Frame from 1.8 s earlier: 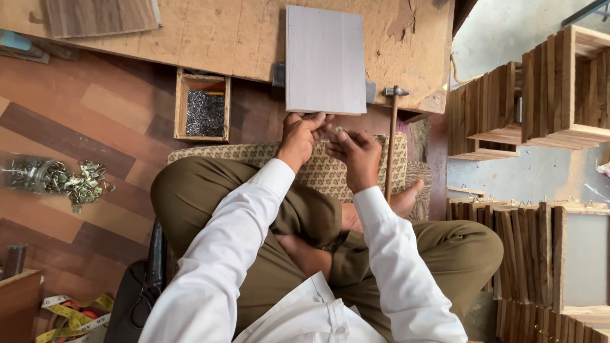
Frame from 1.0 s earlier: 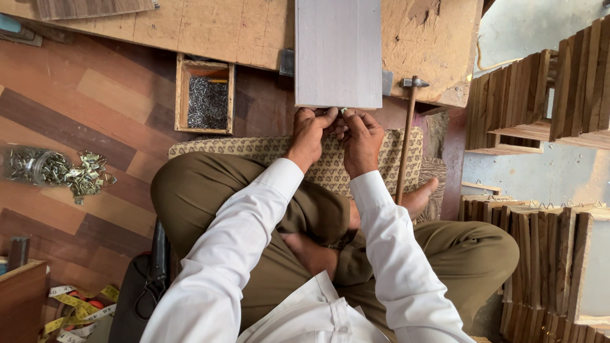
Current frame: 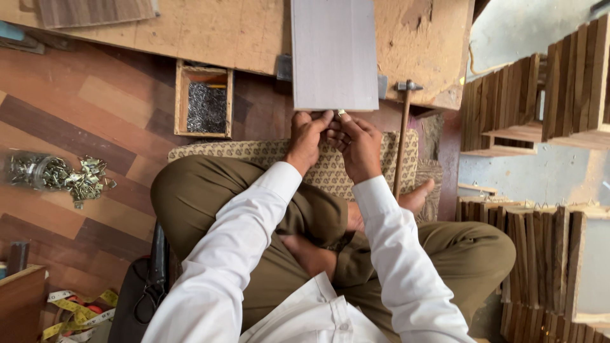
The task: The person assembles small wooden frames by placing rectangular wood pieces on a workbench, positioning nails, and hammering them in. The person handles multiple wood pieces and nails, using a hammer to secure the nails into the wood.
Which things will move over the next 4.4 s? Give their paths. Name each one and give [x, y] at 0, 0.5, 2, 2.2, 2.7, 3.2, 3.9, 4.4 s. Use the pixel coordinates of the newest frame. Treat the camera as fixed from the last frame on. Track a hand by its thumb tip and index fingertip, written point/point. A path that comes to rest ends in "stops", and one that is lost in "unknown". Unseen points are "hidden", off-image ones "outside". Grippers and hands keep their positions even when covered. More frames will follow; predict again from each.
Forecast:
wooden frame with grey backing: [335, 50] [340, 39] [334, 18] stops
hammer with wooden handle: [403, 136] [403, 136] [391, 133] stops
small metal hanger hook: [340, 112] [341, 103] [332, 76] stops
left hand: [329, 112]/[333, 111] [334, 104]/[336, 100] [320, 84]/[316, 91] [262, 86]/[254, 75] [201, 100]/[206, 97] [203, 94]/[208, 85] [297, 63]/[301, 64] [322, 63]/[325, 63]
right hand: [348, 115]/[340, 117] [347, 105]/[341, 104] [367, 185]/[383, 170] [362, 181]/[376, 169] [362, 178]/[380, 164] [363, 177]/[380, 165] [364, 180]/[381, 168] [366, 179]/[377, 169]

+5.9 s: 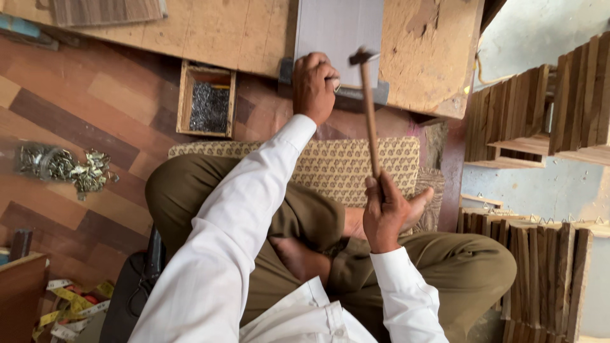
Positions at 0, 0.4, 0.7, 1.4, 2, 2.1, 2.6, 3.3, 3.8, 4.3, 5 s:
wooden frame with grey backing: [339, 40] [339, 40] [339, 40] [339, 40] [340, 28] [339, 27] [401, 47] outside [603, 284] stops
hammer with wooden handle: [370, 124] [391, 114] [358, 131] [372, 117] [397, 153] [395, 153] [391, 159] stops
open wooden frame: hidden hidden hidden hidden hidden hidden hidden hidden hidden outside [424, 59]
left hand: [332, 79]/[334, 79] [330, 77]/[328, 72] [318, 75]/[322, 75] [317, 76]/[321, 70] [333, 94]/[334, 79] [335, 90]/[335, 82] [337, 17]/[332, 23] [316, 133]/[318, 124] [302, 125]/[303, 120] [308, 134]/[309, 133] [284, 89]/[291, 89]
right hand: [368, 182]/[378, 172] [380, 182]/[388, 169] [368, 170]/[377, 163] [377, 173]/[385, 161] [386, 185]/[374, 183] [385, 183]/[374, 182] [402, 177]/[414, 163] [600, 332]/[609, 323] [563, 285]/[585, 290] [571, 130]/[593, 127] [421, 135]/[424, 121]

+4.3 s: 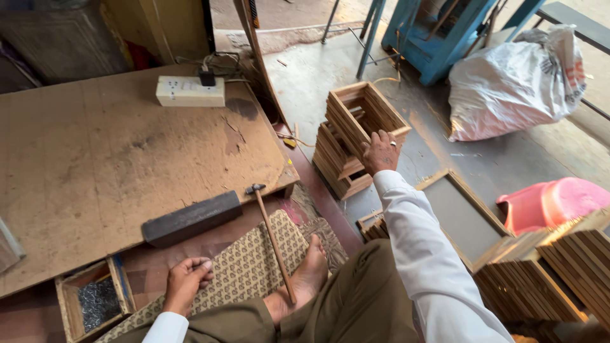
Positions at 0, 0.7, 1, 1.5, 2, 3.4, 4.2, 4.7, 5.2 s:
open wooden frame: [370, 111] [270, 180] [248, 233] [202, 200] [133, 218] [93, 238] stops
brown wood-grain panel: outside outside outside outside outside outside outside [124, 198] [142, 205]
left hand: [207, 263]/[209, 262] [157, 245]/[167, 241] [148, 257]/[156, 250] [141, 220]/[146, 221] [137, 222]/[141, 229] outside outside [120, 235]/[116, 226] [146, 241]/[139, 234]
right hand: [364, 144]/[373, 136] [270, 209]/[263, 200] [254, 250]/[250, 230] [266, 259]/[264, 228] [265, 251]/[265, 225] [268, 251]/[269, 225] [268, 253]/[271, 228] [259, 228]/[264, 210] [231, 204]/[228, 199]

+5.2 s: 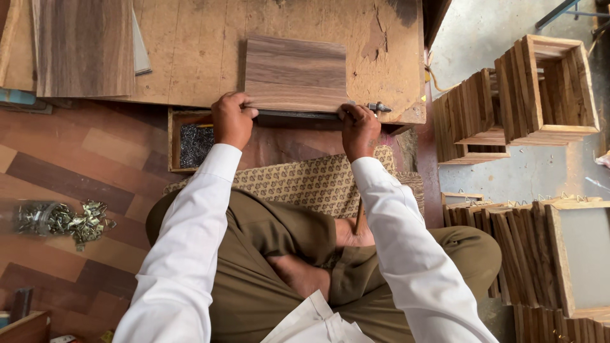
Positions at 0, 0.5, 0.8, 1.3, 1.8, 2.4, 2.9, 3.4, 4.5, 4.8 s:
brown wood-grain panel: [295, 75] [295, 75] [296, 74] [297, 57] [287, 119] [292, 70] stops
left hand: [255, 109]/[251, 99] [250, 105]/[247, 98] [253, 105]/[249, 94] [257, 85]/[248, 70] [246, 70]/[238, 54] [266, 105]/[256, 81] [261, 109]/[256, 91] [253, 106]/[252, 92] [195, 139]/[197, 140] [188, 140]/[192, 134]
right hand: [344, 113]/[344, 106] [341, 111]/[343, 105] [344, 111]/[347, 106] [347, 109]/[349, 103] [333, 74]/[331, 63] [350, 95]/[352, 90] [343, 114]/[343, 107] [345, 112]/[342, 104] [328, 108]/[328, 109] [328, 114]/[322, 108]

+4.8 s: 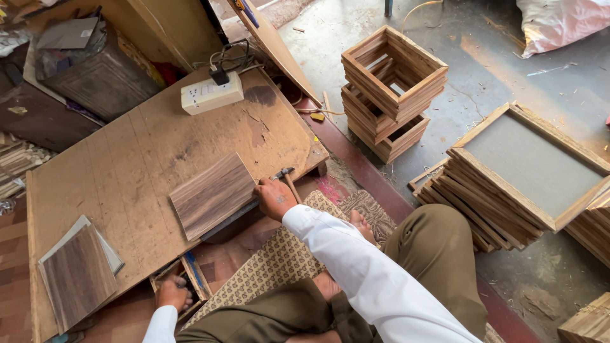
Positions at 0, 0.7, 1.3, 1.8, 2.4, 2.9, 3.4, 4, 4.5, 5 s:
hammer with wooden handle: [300, 204] [300, 204] [300, 204] [310, 215] [309, 215] [294, 207] [284, 202] [290, 203] [300, 207] [273, 227]
left hand: [186, 288]/[187, 281] [235, 213]/[236, 209] [259, 189]/[259, 189] [261, 186]/[259, 188] [259, 185]/[259, 185] [263, 187]/[263, 187] [262, 187]/[262, 187] [258, 190]/[256, 188] [260, 190]/[258, 186] [209, 228]/[206, 225]
right hand: [263, 197]/[256, 197] [269, 187]/[266, 186] [308, 218]/[310, 196] [334, 237]/[334, 237] [333, 238]/[332, 238] [330, 233]/[332, 227] [329, 223]/[329, 210] [330, 224]/[329, 215] [344, 224]/[339, 216] [308, 239]/[309, 234]

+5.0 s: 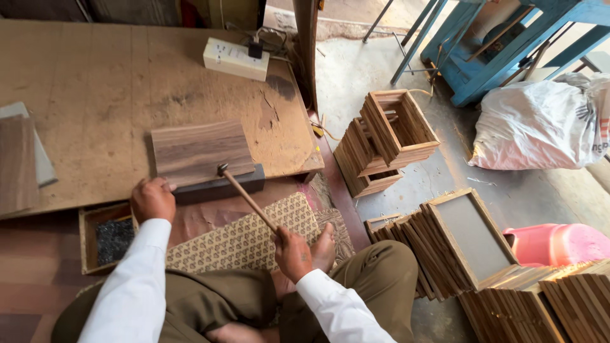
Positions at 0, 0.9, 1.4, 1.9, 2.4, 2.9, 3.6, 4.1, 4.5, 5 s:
hammer with wooden handle: [257, 210] [249, 213] [247, 211] [252, 210] [251, 209] [252, 208] [235, 211] [247, 181] [252, 180] [247, 199]
left hand: [169, 185]/[168, 181] [120, 242]/[132, 230] [124, 233]/[125, 232] [171, 173]/[174, 170] [188, 182]/[185, 181] [192, 180]/[189, 179] [195, 179]/[190, 179] [178, 182]/[182, 174] [177, 182]/[177, 171] [175, 181]/[176, 169]
right hand: [274, 235]/[276, 231] [266, 239]/[267, 227] [267, 238]/[265, 228] [271, 237]/[271, 230] [269, 238]/[269, 228] [270, 237]/[272, 228] [257, 237]/[259, 225] [267, 228]/[269, 212] [266, 227]/[266, 215] [268, 226]/[269, 218]

